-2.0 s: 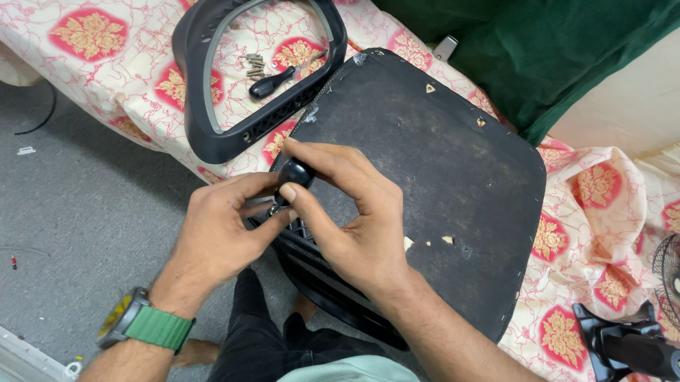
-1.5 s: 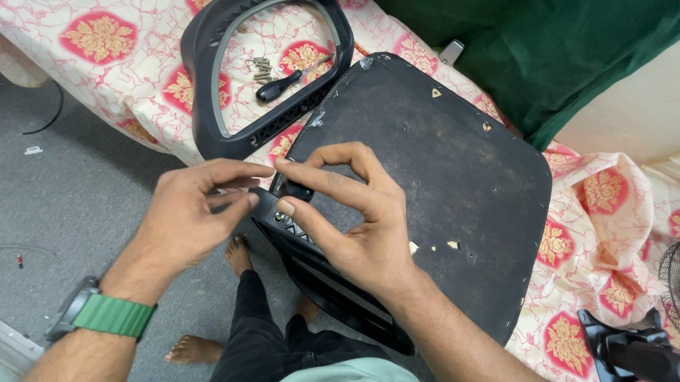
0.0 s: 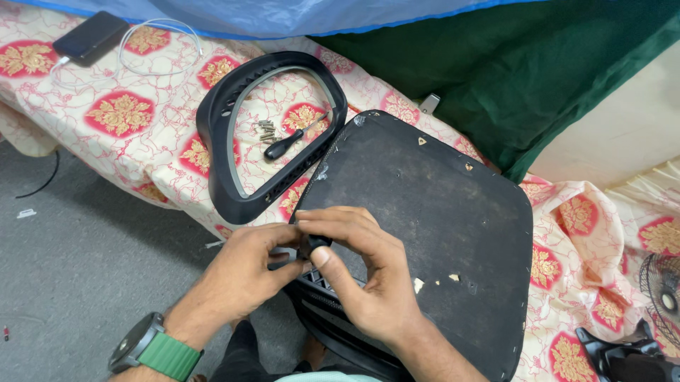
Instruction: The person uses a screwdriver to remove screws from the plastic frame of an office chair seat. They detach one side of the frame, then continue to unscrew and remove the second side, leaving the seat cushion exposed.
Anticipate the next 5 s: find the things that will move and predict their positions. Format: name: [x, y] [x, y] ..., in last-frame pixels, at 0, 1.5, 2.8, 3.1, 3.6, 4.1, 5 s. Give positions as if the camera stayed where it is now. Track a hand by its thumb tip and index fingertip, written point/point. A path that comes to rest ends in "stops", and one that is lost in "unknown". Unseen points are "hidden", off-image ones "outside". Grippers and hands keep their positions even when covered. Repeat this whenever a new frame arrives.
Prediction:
black-handled screwdriver: [313, 244] [315, 231] [314, 234] [317, 241] [309, 246] [316, 246] [309, 230]
left hand: [308, 265]/[308, 246] [314, 269]/[314, 232] [270, 288]/[280, 223] [287, 278]/[290, 236] [285, 276]/[290, 252] [289, 272]/[294, 257] [291, 268]/[293, 250]
right hand: [318, 258]/[307, 226] [323, 243]/[319, 199] [312, 250]/[306, 219] [304, 251]/[304, 220] [293, 260]/[294, 230] [290, 251]/[306, 200] [324, 235]/[322, 190]

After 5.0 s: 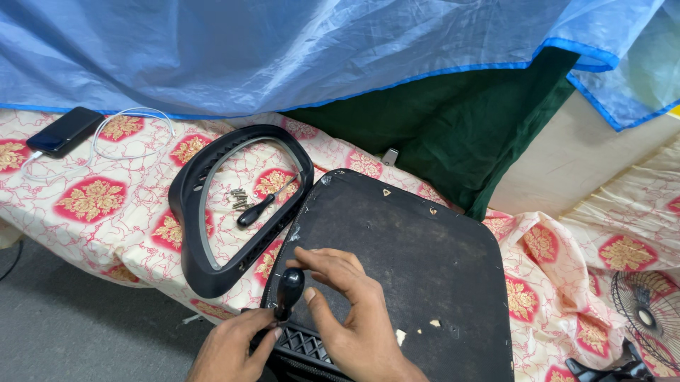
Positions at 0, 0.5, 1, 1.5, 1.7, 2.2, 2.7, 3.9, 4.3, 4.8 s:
black-handled screwdriver: [288, 293] [291, 294] [295, 295] [296, 290] [297, 288] [295, 288] [297, 282] [304, 293] [300, 294] [295, 290]
right hand: [303, 296]/[297, 253] [293, 307]/[289, 269] [301, 310]/[287, 265] [294, 301]/[291, 254] [287, 301]/[290, 257] [290, 289]/[289, 266] [291, 287]/[295, 253] [290, 292]/[300, 254] [284, 300]/[286, 257] [295, 291]/[292, 258]

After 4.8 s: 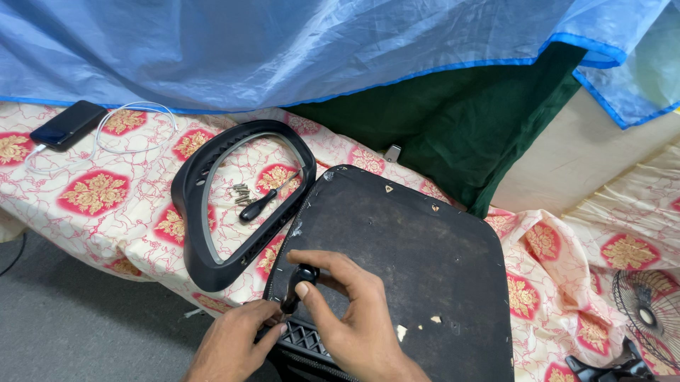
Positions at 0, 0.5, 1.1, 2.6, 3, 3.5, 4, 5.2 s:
black-handled screwdriver: [299, 288] [300, 292] [296, 289] [283, 295] [286, 292] [287, 289] [284, 288] [319, 280]
left hand: [282, 328]/[280, 312] [281, 329]/[280, 311] [280, 336]/[271, 304] [275, 330]/[271, 314] [278, 327]/[272, 315] [278, 325]/[269, 316] [281, 329]/[269, 312] [277, 324]/[263, 315]
right hand: [298, 288]/[295, 256] [294, 295]/[298, 253] [306, 288]/[300, 249] [289, 306]/[279, 265] [290, 297]/[282, 258] [293, 297]/[287, 256] [280, 300]/[284, 261] [332, 277]/[329, 251]

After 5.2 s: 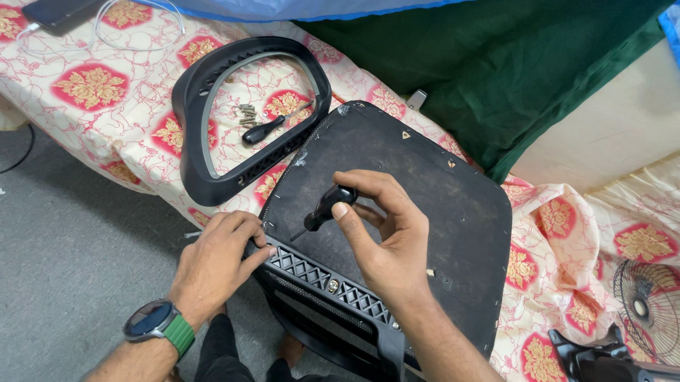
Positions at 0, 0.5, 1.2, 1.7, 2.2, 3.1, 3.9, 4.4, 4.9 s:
black-handled screwdriver: [323, 210] [321, 213] [322, 211] [320, 213] [321, 214] [335, 213] [360, 215] stops
right hand: [337, 209]/[339, 181] [335, 210]/[336, 183] [337, 209]/[338, 183] [335, 211]/[335, 181] [336, 212]/[335, 183] [346, 213]/[349, 184] [371, 215]/[376, 187] stops

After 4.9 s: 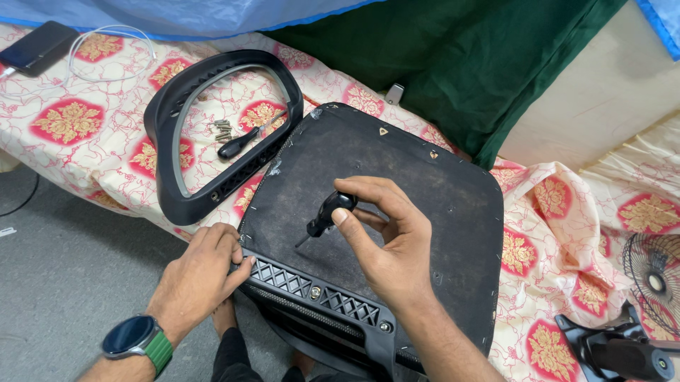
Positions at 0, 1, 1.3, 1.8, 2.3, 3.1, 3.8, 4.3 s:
black-handled screwdriver: [325, 216] [321, 186] [313, 168] [320, 166] [346, 178] [345, 171] [306, 124] [324, 132]
left hand: [251, 264]/[234, 252] [246, 274]/[248, 264] [256, 272]/[252, 259] [265, 222]/[260, 230] [252, 219]/[253, 220] [219, 162]/[217, 155] [225, 145]/[227, 140] [221, 137]/[223, 131]
right hand: [337, 215]/[337, 187] [332, 185]/[336, 160] [325, 170]/[334, 144] [336, 165]/[345, 141] [362, 175]/[369, 152] [360, 170]/[368, 146] [336, 114]/[346, 103] [348, 122]/[360, 115]

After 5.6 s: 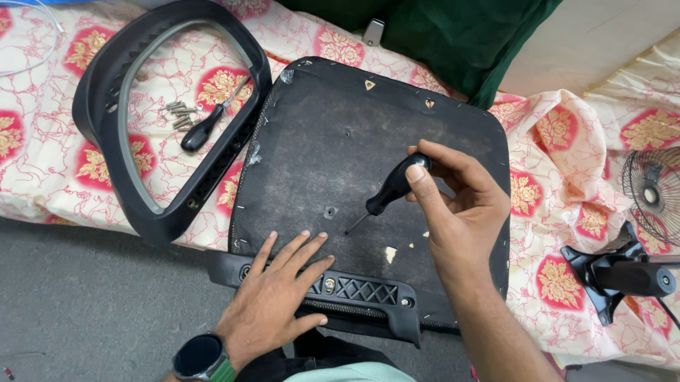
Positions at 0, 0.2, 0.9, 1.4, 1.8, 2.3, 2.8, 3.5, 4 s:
black-handled screwdriver: [389, 192] [388, 207] [376, 254] [364, 263] [364, 272] [364, 302] [368, 300] [372, 303] [388, 285]
right hand: [413, 170]/[424, 145] [411, 183]/[418, 157] [398, 241]/[395, 217] [383, 250]/[377, 229] [379, 268]/[370, 244] [352, 320]/[356, 290] [360, 317]/[375, 276] [367, 320]/[371, 279] [379, 294]/[375, 289]

